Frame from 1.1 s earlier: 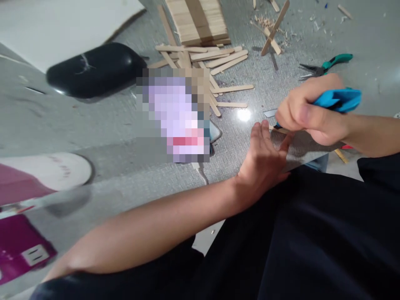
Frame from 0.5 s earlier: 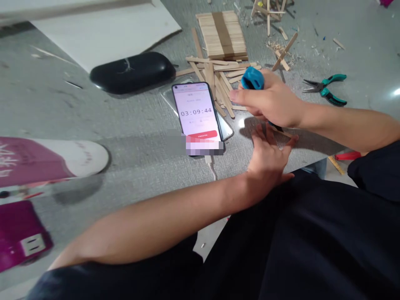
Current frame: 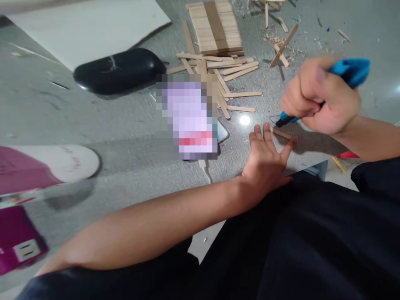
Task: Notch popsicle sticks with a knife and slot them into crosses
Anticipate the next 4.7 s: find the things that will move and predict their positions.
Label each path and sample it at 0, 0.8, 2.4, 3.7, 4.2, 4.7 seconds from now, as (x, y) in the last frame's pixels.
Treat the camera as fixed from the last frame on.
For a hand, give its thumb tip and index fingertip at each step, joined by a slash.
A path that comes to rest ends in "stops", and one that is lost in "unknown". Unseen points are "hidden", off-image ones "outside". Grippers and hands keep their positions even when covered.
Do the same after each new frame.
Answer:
blue utility knife: (320, 94) (330, 112) (327, 128) hidden hidden (311, 108)
left hand: (286, 180)/(293, 136) (284, 183)/(291, 138) (286, 180)/(287, 137) (287, 163)/(291, 128) (291, 167)/(293, 129) (285, 180)/(294, 135)
right hand: (301, 60)/(319, 102) (347, 97)/(336, 125) (336, 134)/(328, 144) unknown

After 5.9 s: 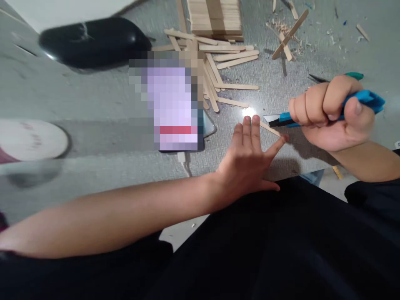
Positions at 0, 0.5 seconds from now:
blue utility knife: (322, 112) (319, 120)
right hand: (349, 97)/(337, 121) (354, 114)/(333, 136)

